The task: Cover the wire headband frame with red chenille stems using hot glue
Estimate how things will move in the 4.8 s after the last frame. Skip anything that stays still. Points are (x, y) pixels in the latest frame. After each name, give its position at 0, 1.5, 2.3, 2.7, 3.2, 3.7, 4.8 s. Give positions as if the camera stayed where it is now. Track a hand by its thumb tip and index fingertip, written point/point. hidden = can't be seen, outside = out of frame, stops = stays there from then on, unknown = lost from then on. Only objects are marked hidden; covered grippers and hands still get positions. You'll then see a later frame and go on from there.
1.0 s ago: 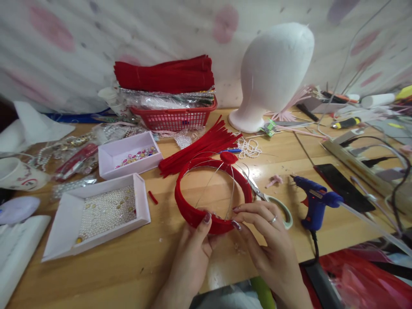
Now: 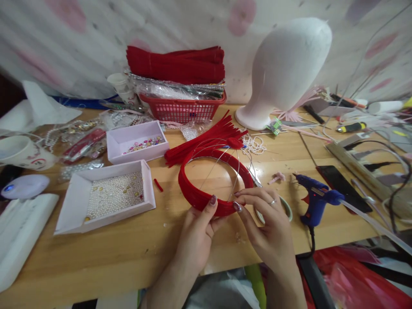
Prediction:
left hand: (220, 196)/(218, 196) (218, 189)/(220, 189) (219, 195)/(214, 193) (221, 199)/(217, 199) (215, 198)/(211, 198) (223, 204)/(214, 189) (222, 218)/(213, 192)
right hand: (241, 203)/(235, 206) (239, 199)/(237, 202) (235, 206)/(231, 206) (237, 206)/(232, 207) (239, 204)/(235, 205) (241, 208)/(243, 197) (245, 209)/(233, 209)

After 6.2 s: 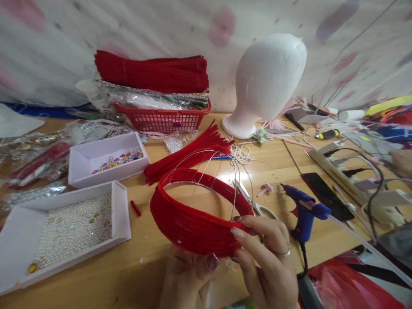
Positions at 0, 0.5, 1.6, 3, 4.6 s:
red chenille-wrapped wire headband frame: (202, 209) (201, 209) (200, 210) (211, 206) (232, 231)
left hand: (219, 251)/(212, 214) (217, 249)/(208, 212) (200, 237)/(203, 213) (203, 239)/(192, 209) (166, 275)/(188, 283)
right hand: (242, 239)/(228, 231) (242, 238)/(229, 229) (236, 240)/(230, 230) (241, 237)/(250, 226) (279, 231)/(259, 236)

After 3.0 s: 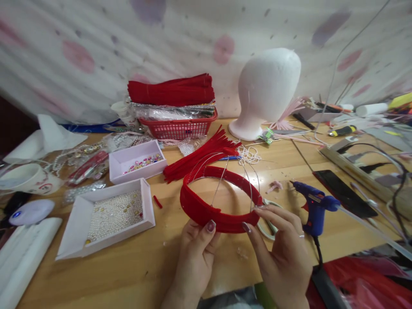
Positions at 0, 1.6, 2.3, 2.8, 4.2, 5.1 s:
red chenille-wrapped wire headband frame: (221, 196) (238, 210) (242, 204) (247, 200) (247, 203) (250, 205)
blue hot glue gun: (315, 203) (315, 203) (315, 203) (315, 203) (380, 268) hidden
left hand: (215, 220)/(205, 200) (189, 232)/(205, 233) (222, 203)/(248, 207) (228, 199)/(252, 202) (236, 203)/(251, 208) (245, 208)/(256, 211)
right hand: (248, 223)/(254, 211) (276, 208)/(261, 215) (266, 186)/(254, 202) (317, 216)/(320, 222) (394, 308)/(330, 273) outside/(337, 269)

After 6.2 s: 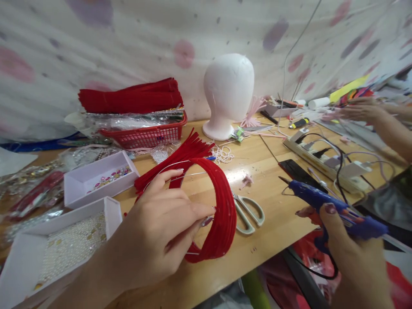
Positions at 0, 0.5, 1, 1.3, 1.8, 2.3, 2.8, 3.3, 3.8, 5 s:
red chenille-wrapped wire headband frame: (205, 210) (205, 210) (202, 206) (204, 212) (201, 214) (199, 213) (198, 211) (196, 211) (195, 210) (191, 217)
blue hot glue gun: (335, 216) (281, 186) (281, 190) stops
left hand: (197, 213)/(213, 220) (198, 211)/(212, 219) (198, 209)/(211, 217) (197, 214)/(215, 221) (195, 216)/(214, 221) (194, 212)/(211, 214) (189, 209)/(208, 211) (188, 210)/(205, 211) (187, 209)/(205, 210) (177, 193)/(178, 168)
right hand: (316, 202)/(305, 213) (270, 183)/(270, 188) unknown

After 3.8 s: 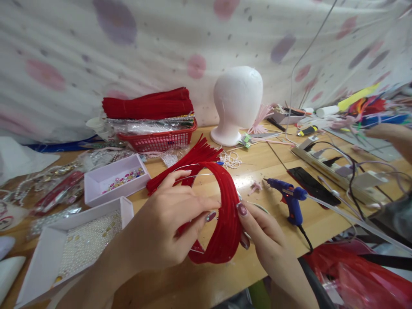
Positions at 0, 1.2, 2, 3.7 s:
red chenille-wrapped wire headband frame: (211, 212) (206, 218) (199, 216) (198, 234)
left hand: (203, 210)/(220, 212) (192, 196)/(191, 171) (179, 202)/(196, 177) (163, 163)/(169, 168)
right hand: (237, 207)/(238, 234) (241, 230)/(232, 249) (237, 249)/(245, 266) (275, 241)/(273, 213)

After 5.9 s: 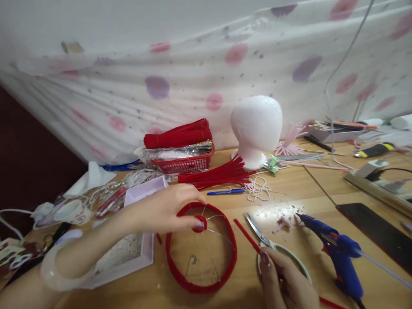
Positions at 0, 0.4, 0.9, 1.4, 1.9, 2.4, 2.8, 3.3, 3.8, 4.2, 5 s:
red chenille-wrapped wire headband frame: (202, 246) (189, 232) (191, 225) (194, 226) (214, 224) (216, 229) (216, 237) (216, 239) (207, 223) (205, 218) (205, 218)
single long red chenille stem: (283, 270) (286, 289) (279, 291) (280, 279) (281, 289) (281, 289) (285, 293) (288, 292) (285, 292) (252, 292) (245, 279)
left hand: (199, 222)/(207, 207) (187, 209)/(207, 208) (183, 199)/(199, 196) (198, 205)/(204, 198) (204, 229)/(210, 227) (206, 234)/(218, 225) (212, 227)/(215, 221) (217, 220)/(223, 213) (211, 199)/(211, 200) (201, 283)/(207, 277) (192, 286)/(185, 305)
right hand: (261, 258)/(255, 255) (254, 258)/(249, 257) (246, 259)/(242, 259) (254, 245)/(248, 233) (238, 250)/(232, 237) (240, 248)/(237, 263) (240, 253)/(237, 267) (242, 250)/(239, 268) (248, 247)/(241, 241) (225, 278)/(220, 281) (214, 254)/(213, 255)

